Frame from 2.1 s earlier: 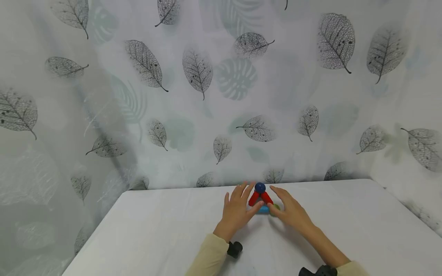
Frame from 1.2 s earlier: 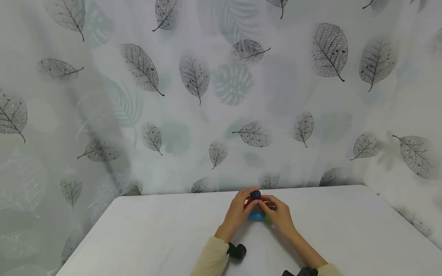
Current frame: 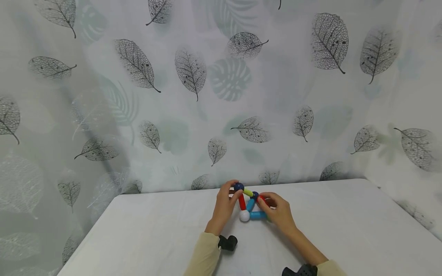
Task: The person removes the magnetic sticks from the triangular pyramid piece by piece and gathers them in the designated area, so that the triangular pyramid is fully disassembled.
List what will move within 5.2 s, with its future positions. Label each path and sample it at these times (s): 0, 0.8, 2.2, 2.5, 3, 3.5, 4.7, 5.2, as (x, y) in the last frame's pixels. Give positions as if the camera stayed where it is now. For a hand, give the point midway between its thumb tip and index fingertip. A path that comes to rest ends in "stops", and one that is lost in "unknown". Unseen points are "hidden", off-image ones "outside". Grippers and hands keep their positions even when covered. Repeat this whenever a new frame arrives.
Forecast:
red magnetic stick: (262, 198) (267, 197) (269, 196) (273, 196) (283, 204) (288, 210) (291, 211) (290, 213)
left hand: (242, 186) (235, 197) (258, 214) stops
right hand: (261, 198) (264, 198) (270, 196) (274, 196) (285, 201) (284, 212) stops

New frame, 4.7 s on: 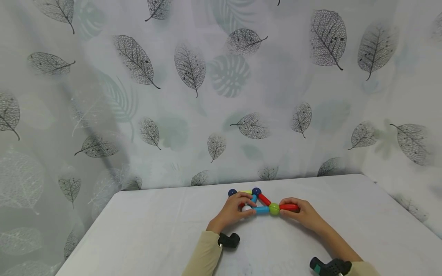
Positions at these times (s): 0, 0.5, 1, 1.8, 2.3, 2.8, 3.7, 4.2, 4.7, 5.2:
red magnetic stick: (289, 207) (288, 209) (282, 207) (257, 226) (255, 228) stops
right hand: (282, 208) (282, 210) (276, 207) (252, 227) (249, 229) (254, 214) (255, 211) (254, 210) (256, 206) (262, 207)

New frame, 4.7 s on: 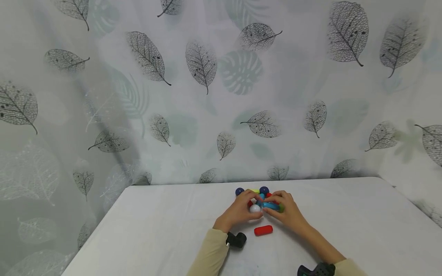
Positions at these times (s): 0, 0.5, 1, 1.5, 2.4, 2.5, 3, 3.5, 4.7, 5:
light blue magnetic stick: (271, 205) (271, 207) (270, 208) (275, 203) (284, 209) (284, 209) (285, 214) (286, 214) (270, 242) (267, 242)
green magnetic ball: (281, 208) (283, 210) (283, 209) (287, 208) (270, 213) stops
left hand: (265, 209) (269, 209) (268, 209) (268, 209) (272, 214) stops
right hand: (266, 207) (271, 208) (273, 209) (278, 205) (280, 211) (279, 212) (278, 214) (278, 214) (270, 243) (267, 243)

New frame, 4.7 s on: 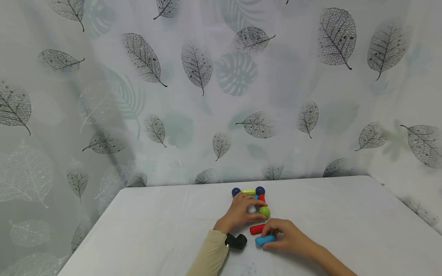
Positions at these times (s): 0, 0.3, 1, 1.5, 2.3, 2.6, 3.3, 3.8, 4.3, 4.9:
green magnetic ball: (264, 212) (264, 212) (264, 212) (266, 211) (265, 213) (267, 213) (279, 219) (280, 223) stops
left hand: (268, 213) (268, 212) (265, 211) (264, 209) (262, 206) (262, 207) (262, 208) (262, 208) (260, 206) (259, 205)
right hand: (265, 241) (263, 241) (263, 226) (266, 211) (266, 213) (267, 213) (279, 219) (280, 224) (279, 219) (270, 211)

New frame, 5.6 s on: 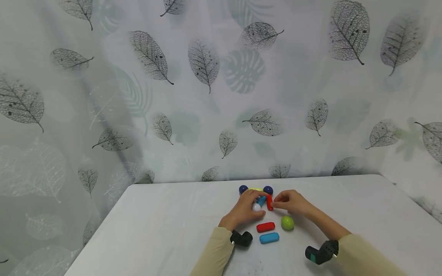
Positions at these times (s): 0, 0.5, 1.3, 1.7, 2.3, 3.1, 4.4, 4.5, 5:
red magnetic stick: (269, 202) (270, 203) (275, 202) (278, 200) (276, 204) (276, 205) (280, 208) (279, 211) (276, 239)
dark blue magnetic ball: (268, 191) (268, 191) (268, 192) (269, 193) (265, 200) stops
right hand: (275, 205) (273, 204) (276, 202) (278, 201) (275, 205) (276, 205) (279, 208) (278, 212) (275, 239)

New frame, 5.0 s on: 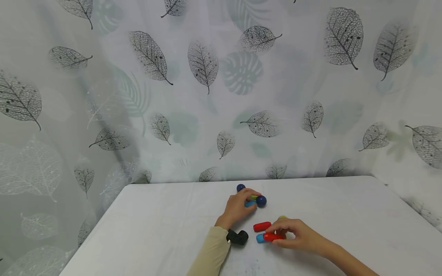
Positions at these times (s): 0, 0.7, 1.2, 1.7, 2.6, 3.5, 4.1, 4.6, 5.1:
red magnetic stick: (273, 238) (270, 253) stops
dark blue magnetic ball: (261, 201) (261, 201) (261, 201) (261, 201) (261, 201) (264, 202) (272, 202) (283, 204) (292, 216)
right hand: (272, 238) (269, 255) (269, 240) (264, 220) (262, 201) (264, 201) (272, 200) (284, 203) (293, 215)

